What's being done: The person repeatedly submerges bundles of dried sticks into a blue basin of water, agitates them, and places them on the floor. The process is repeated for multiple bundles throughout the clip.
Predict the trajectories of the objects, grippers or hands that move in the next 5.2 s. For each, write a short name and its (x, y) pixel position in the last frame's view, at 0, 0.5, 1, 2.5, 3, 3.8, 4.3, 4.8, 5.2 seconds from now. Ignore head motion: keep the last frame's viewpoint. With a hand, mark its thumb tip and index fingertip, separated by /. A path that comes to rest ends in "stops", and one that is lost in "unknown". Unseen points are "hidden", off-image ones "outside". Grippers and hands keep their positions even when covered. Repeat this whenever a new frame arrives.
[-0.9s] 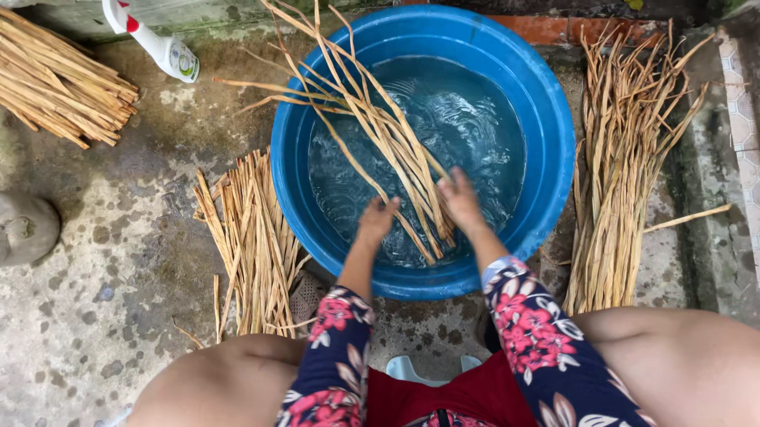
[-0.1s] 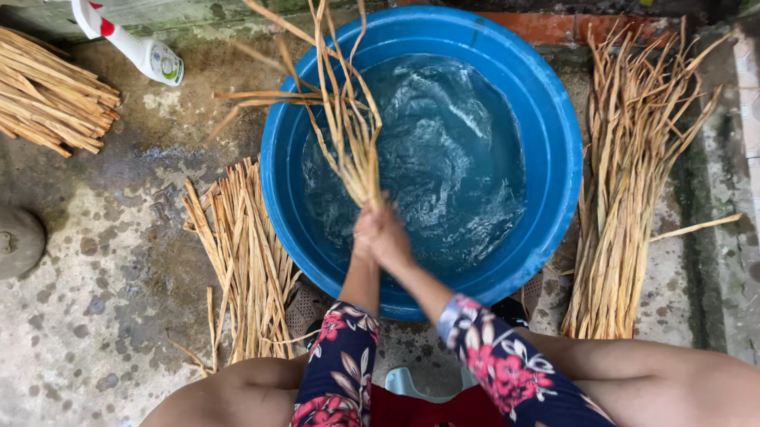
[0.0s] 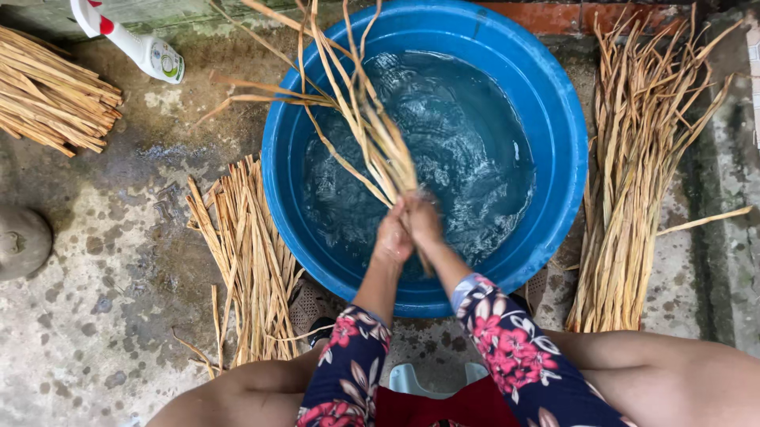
small bundle of dried tan stalks: (370, 133) (374, 132) (377, 149) (374, 152) (373, 149) (439, 218) (367, 168) (381, 192) (398, 170)
left hand: (400, 192)/(415, 189) (396, 190)/(412, 192) (405, 221)/(403, 221) (402, 199)/(425, 201) (423, 202)/(423, 206) (389, 295)/(380, 311) (354, 254)/(347, 272) (279, 274)/(275, 276) (383, 282)/(370, 295)
right hand: (406, 182)/(395, 188) (404, 193)/(401, 192) (413, 218)/(412, 215) (412, 193)/(424, 180) (409, 197)/(415, 187) (460, 159)/(457, 155) (320, 213)/(321, 211) (515, 141)/(496, 143) (368, 186)/(368, 194)

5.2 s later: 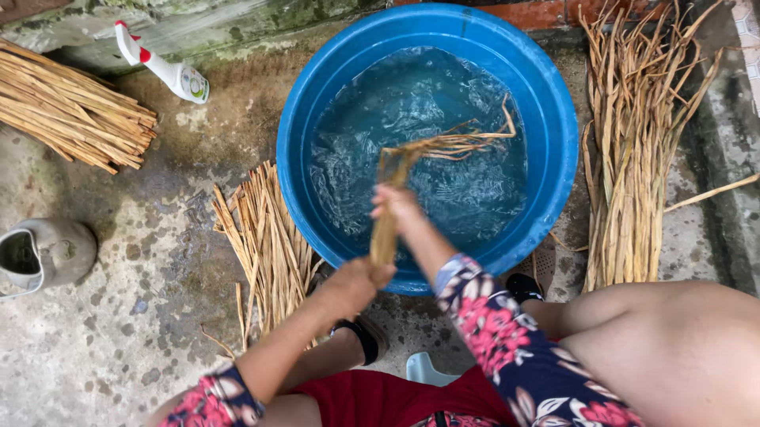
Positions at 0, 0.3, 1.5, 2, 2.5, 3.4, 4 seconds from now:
small bundle of dried tan stalks: (401, 160) (412, 157) (415, 123) (417, 119) (401, 190) (358, 138) (434, 210)
left hand: (390, 260)/(380, 277) (381, 208)/(381, 219) (408, 231)/(410, 229) (404, 214)/(398, 237) (321, 254)/(322, 250) (280, 195)/(296, 233) (362, 261)/(360, 266)
right hand: (376, 181)/(376, 189) (510, 108)/(483, 116) (392, 206)/(386, 210) (373, 186)/(372, 188) (515, 126)/(491, 137) (463, 135)/(447, 140) (504, 130)/(483, 130)

